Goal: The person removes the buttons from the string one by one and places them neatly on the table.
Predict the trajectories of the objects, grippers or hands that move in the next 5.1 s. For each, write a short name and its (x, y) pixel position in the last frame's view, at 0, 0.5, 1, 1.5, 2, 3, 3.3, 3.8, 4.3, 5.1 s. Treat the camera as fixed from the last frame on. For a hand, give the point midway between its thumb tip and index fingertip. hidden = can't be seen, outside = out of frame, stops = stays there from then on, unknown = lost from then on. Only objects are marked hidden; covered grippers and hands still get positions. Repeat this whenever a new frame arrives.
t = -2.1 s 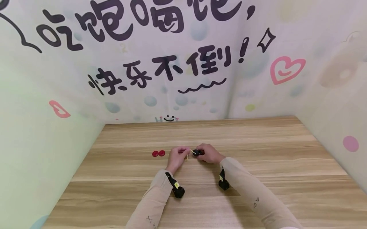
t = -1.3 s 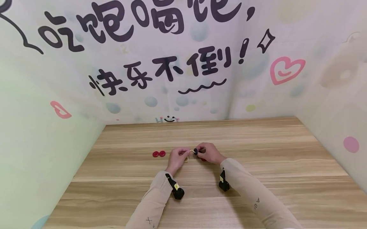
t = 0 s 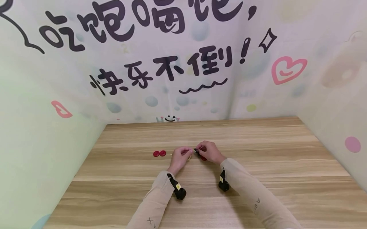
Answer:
black button: (197, 151) (195, 151) (197, 149) (197, 150) (196, 150) (182, 147) (177, 147) (170, 148) (162, 150) (149, 152)
left hand: (192, 150) (192, 149) (192, 152) (195, 150) (196, 149) (183, 147) (178, 147) (170, 148) (163, 149) (150, 152)

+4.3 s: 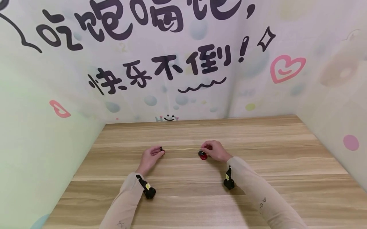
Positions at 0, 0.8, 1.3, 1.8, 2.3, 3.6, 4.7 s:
black button: (161, 149) (148, 151) stops
yellow string: (183, 149) (183, 153) (184, 153) (183, 153) (183, 153) (194, 149) (194, 148)
left hand: (162, 149) (149, 151) (149, 152) (149, 153) (154, 149) (194, 150) (193, 144)

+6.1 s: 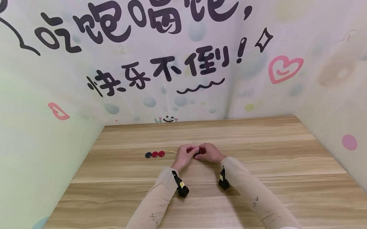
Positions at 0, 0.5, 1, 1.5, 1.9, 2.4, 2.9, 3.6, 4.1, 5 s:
yellow string: (174, 151) (173, 151) (172, 152) (189, 150) (189, 151) (189, 152) (189, 152) (190, 153) (190, 153) (190, 158)
left hand: (198, 148) (197, 149) (194, 148) (191, 148) (189, 148) (190, 150) (190, 151) (191, 150) (191, 149) (195, 151)

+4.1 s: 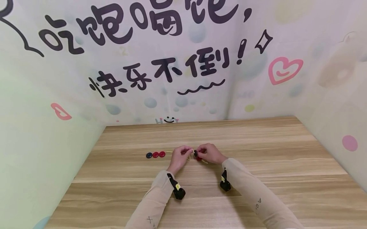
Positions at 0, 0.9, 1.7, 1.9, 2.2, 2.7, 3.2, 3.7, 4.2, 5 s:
black button: (196, 153) (194, 151) (187, 148) (183, 148) (179, 146) (169, 145) (161, 149) (154, 154) (143, 154) (141, 155)
yellow string: (191, 153) (191, 159) (192, 151) (191, 150) (190, 150) (187, 149) (184, 152) (183, 153) (184, 157) (184, 158)
left hand: (192, 149) (195, 151) (187, 148) (185, 148) (180, 146) (170, 146) (162, 150) (155, 154) (145, 155) (142, 155)
right hand: (196, 154) (196, 152) (199, 152) (200, 153) (202, 153) stops

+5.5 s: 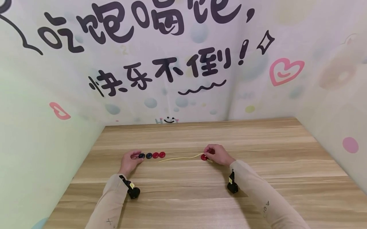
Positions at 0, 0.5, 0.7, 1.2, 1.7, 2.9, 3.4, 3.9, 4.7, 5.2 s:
yellow string: (183, 158) (184, 158) (184, 157) (184, 158) (185, 158) (174, 158) stops
left hand: (142, 155) (142, 156) (142, 156) (147, 149) (174, 149) (198, 152) (198, 150) (199, 149) (199, 151) (198, 148)

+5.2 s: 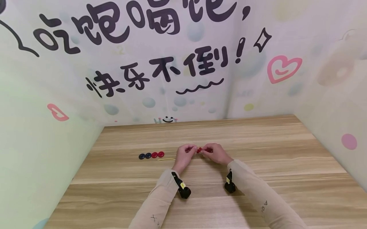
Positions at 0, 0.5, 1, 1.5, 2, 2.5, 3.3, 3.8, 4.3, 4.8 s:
red button: (200, 150) (199, 150) (199, 149) (196, 149) (193, 150) (184, 148) (166, 147) (159, 148) (156, 150) (141, 149)
yellow string: (173, 160) (172, 160) (193, 149) (193, 159) (197, 151) (195, 149) (190, 149) (189, 150) (193, 157) (197, 155)
left hand: (196, 147) (197, 147) (194, 150) (197, 150) (195, 150) (185, 149) (168, 147) (161, 149) (157, 151) (143, 150)
right hand: (200, 152) (198, 151) (199, 149) (197, 150) (200, 150) (205, 151) (214, 152) (218, 152) (221, 153) (225, 154)

